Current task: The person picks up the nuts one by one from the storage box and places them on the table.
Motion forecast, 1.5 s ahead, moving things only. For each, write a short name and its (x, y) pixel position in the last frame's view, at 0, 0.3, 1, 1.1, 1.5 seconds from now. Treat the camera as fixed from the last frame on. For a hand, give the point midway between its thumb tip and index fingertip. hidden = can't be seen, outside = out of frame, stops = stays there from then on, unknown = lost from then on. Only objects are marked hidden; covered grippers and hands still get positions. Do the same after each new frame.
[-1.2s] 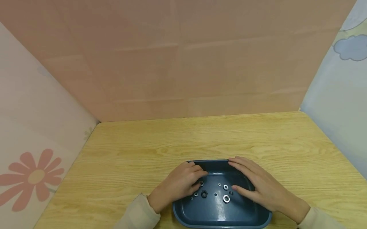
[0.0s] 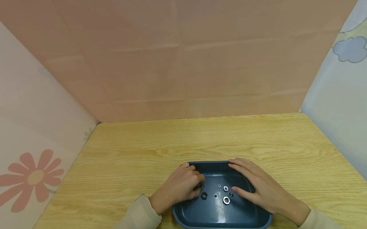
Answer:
medium silver hex nut: (200, 185) (203, 184) (201, 173) (198, 169) (187, 158)
left hand: (204, 190) (208, 189) (205, 178) (202, 173) (190, 161)

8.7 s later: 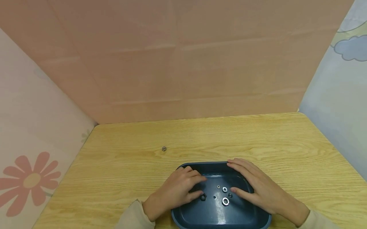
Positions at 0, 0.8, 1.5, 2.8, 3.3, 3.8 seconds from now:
large black hex nut: (203, 197) (203, 197) (203, 197) (204, 187) (201, 170) (197, 153)
left hand: (208, 190) (209, 197) (208, 201) (208, 192) (206, 174) (201, 157)

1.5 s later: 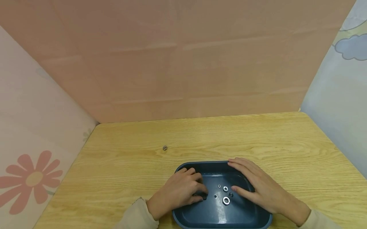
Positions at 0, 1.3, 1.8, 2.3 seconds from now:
large black hex nut: (204, 196) (204, 186) (202, 169) (198, 152)
left hand: (209, 200) (209, 191) (207, 173) (201, 156)

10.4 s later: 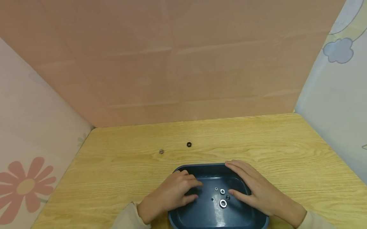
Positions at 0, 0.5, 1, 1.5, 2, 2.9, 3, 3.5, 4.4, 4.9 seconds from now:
small silver hex nut: (192, 199) (192, 199) (192, 199) (192, 199) (195, 198) (189, 181) (186, 178) (180, 171) (156, 156) (147, 156)
left hand: (203, 195) (202, 201) (199, 204) (197, 206) (199, 204) (192, 185) (189, 181) (182, 175) (158, 160) (149, 159)

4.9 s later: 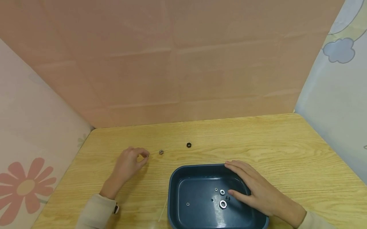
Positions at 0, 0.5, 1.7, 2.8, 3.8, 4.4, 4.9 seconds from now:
small silver hex nut: (147, 156) (141, 159) (138, 162) hidden hidden hidden (138, 163)
left hand: (149, 160) (143, 163) (139, 166) (143, 162) (157, 165) (168, 171) (177, 176)

